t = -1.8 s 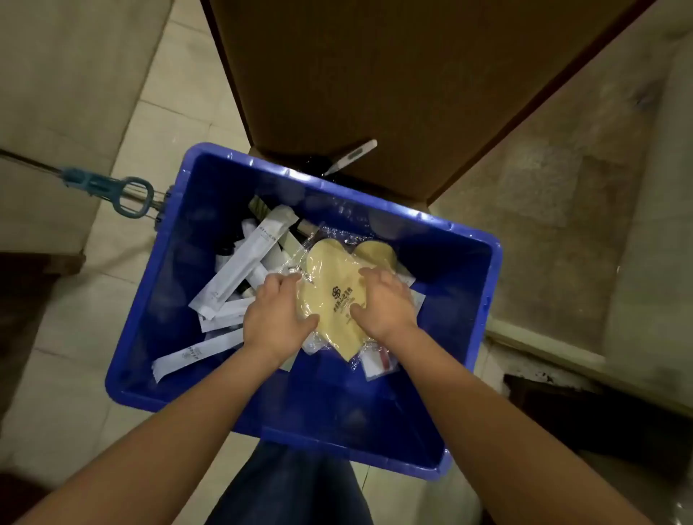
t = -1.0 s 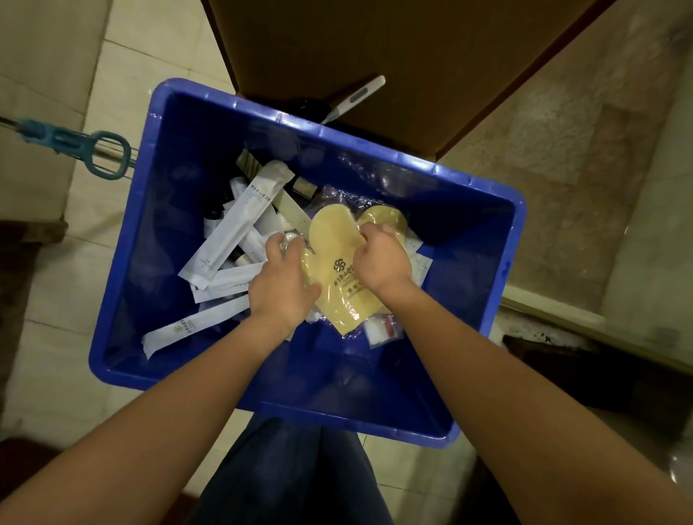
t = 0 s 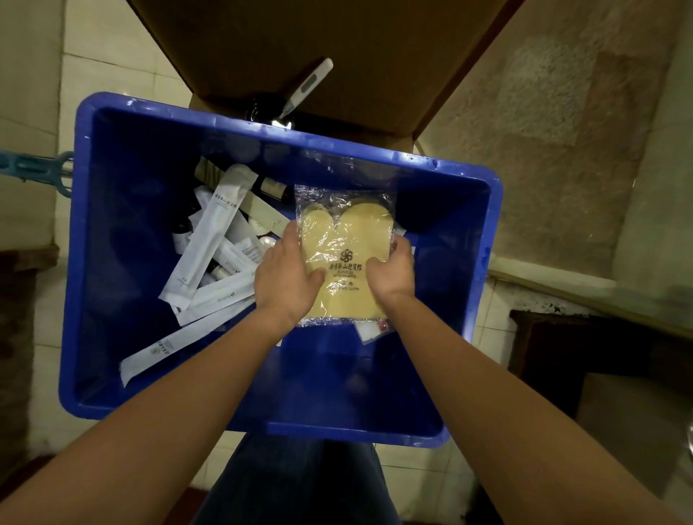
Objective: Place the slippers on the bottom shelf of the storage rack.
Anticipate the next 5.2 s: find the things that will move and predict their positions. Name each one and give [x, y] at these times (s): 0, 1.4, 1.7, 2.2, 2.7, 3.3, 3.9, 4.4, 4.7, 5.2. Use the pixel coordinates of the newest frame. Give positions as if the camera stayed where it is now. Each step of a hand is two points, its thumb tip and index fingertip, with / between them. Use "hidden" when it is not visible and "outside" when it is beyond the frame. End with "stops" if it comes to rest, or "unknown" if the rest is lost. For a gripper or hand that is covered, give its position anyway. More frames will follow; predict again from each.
yellow mitt-shaped slippers in clear wrap: [345, 260] outside hidden hidden outside outside outside outside outside outside
left hand: [323, 268]/[297, 224] outside outside outside outside outside outside outside outside outside
right hand: [374, 264]/[388, 239] outside outside outside outside outside outside outside outside outside

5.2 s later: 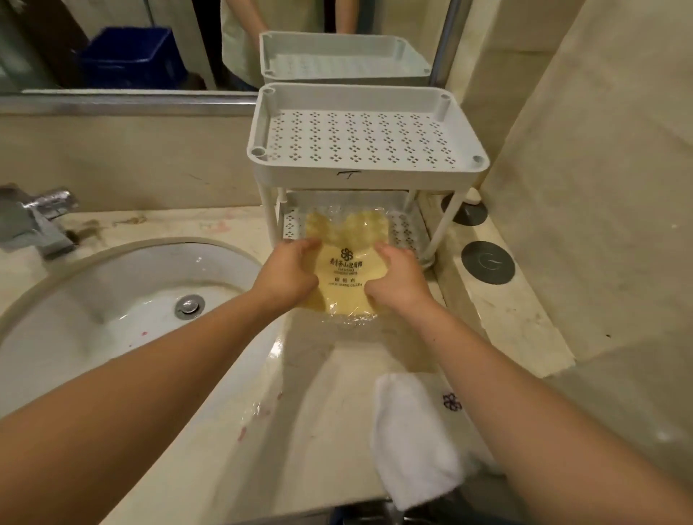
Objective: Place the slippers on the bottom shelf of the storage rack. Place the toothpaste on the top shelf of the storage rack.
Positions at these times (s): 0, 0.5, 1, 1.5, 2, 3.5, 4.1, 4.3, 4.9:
yellow mitt-shaped slippers in clear wrap: [345, 263] [342, 228] [327, 230] [327, 230] [325, 230] [319, 238] [319, 238] hidden hidden
left hand: [305, 277]/[316, 237] [315, 240]/[317, 204] [310, 257]/[294, 222] [303, 253]/[298, 229] [304, 261]/[297, 233] [153, 414]/[135, 368] outside outside unknown
right hand: [371, 288]/[377, 240] [360, 245]/[365, 209] [343, 242]/[345, 211] [340, 258]/[339, 222] [345, 260]/[334, 223] [216, 393]/[196, 343] outside outside unknown

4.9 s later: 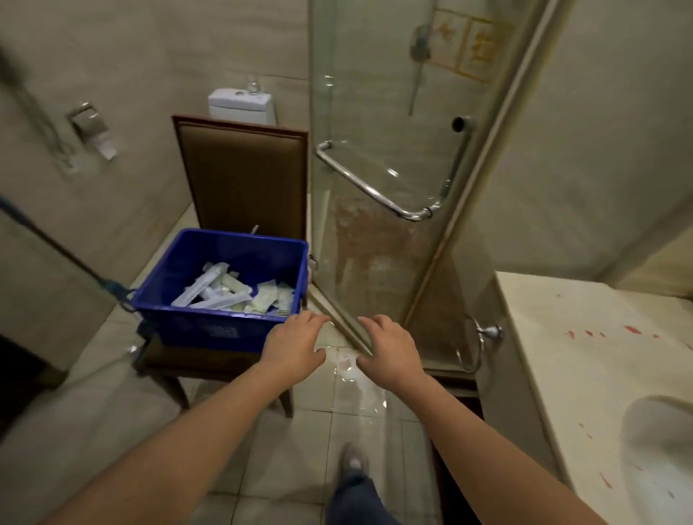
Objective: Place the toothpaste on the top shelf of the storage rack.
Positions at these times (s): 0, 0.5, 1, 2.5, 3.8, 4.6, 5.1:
wide white toothpaste packet: [200, 285] [200, 285] [200, 285] [209, 269] [208, 255] [226, 195] [267, 205]
white toothpaste packet: [221, 301] [221, 301] [221, 301] [221, 301] [247, 270] [259, 227] [279, 257]
left hand: [326, 346]/[331, 309] [252, 298]/[249, 272] [233, 281]/[223, 261] [204, 286]/[204, 272] [212, 258]/[210, 252] [228, 208]/[229, 196] [265, 220]/[270, 207]
right hand: [358, 354]/[360, 315] [286, 287]/[279, 261] [264, 268]/[252, 244] [226, 289]/[226, 281] [232, 268]/[239, 272] [253, 222]/[254, 223] [276, 247]/[280, 250]

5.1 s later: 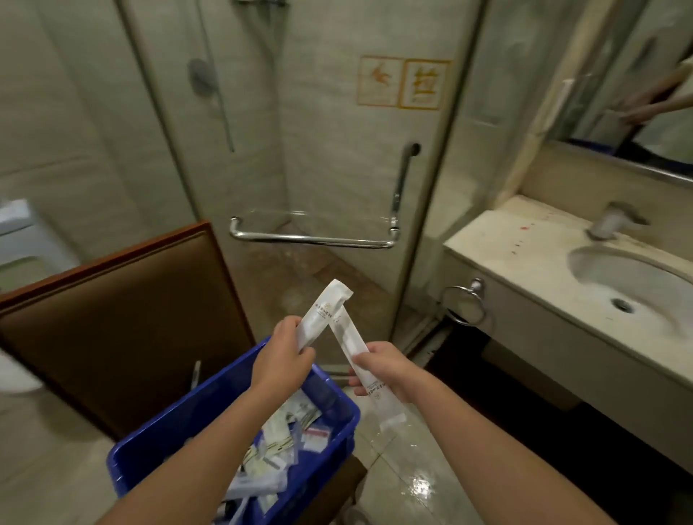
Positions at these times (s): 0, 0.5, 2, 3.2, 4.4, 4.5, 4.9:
wide white toothpaste packet: [304, 329] [439, 307] outside outside outside stops
white toothpaste packet: [365, 366] [497, 361] outside outside outside outside outside
left hand: [308, 346]/[306, 328] [437, 322]/[443, 305] outside outside outside outside outside
right hand: [356, 360]/[351, 359] [485, 353]/[478, 353] outside outside outside outside outside

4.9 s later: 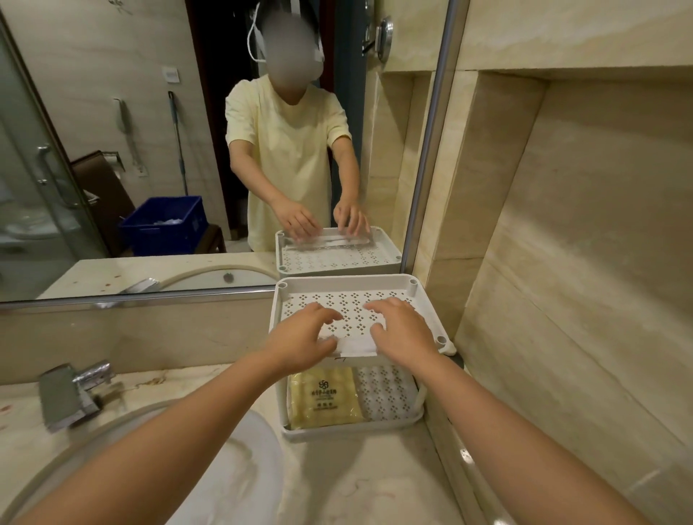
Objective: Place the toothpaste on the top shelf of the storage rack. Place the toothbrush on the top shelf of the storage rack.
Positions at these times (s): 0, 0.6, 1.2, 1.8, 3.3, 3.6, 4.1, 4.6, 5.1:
left hand: [336, 334]/[342, 311] [170, 382]/[167, 344] outside unknown
right hand: [375, 322]/[362, 303] [203, 372]/[192, 326] outside unknown

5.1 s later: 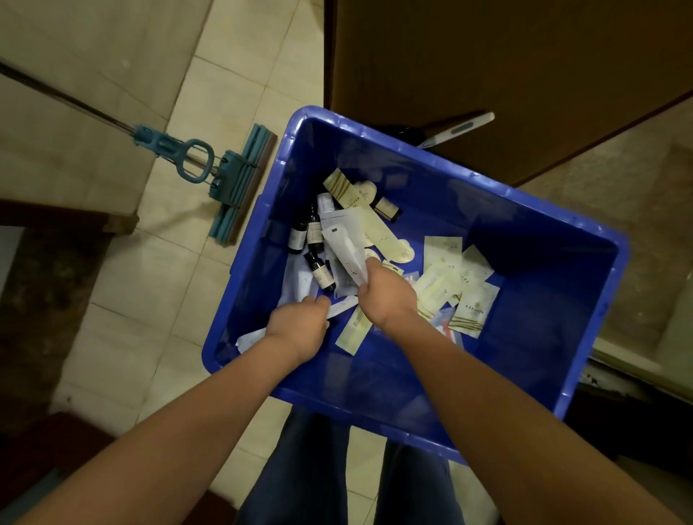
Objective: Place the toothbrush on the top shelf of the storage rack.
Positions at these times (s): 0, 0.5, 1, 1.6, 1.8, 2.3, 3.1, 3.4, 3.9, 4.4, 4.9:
slim white toothbrush packet: [298, 324] [348, 309] [549, 396] outside outside outside hidden hidden hidden hidden hidden
long white toothbrush packet: [362, 276] [454, 291] outside outside outside hidden hidden hidden hidden hidden outside
left hand: [326, 314]/[322, 304] [386, 307]/[365, 303] [602, 425]/[549, 409] outside outside outside unknown
right hand: [365, 281]/[367, 266] [449, 290]/[446, 270] outside outside outside unknown

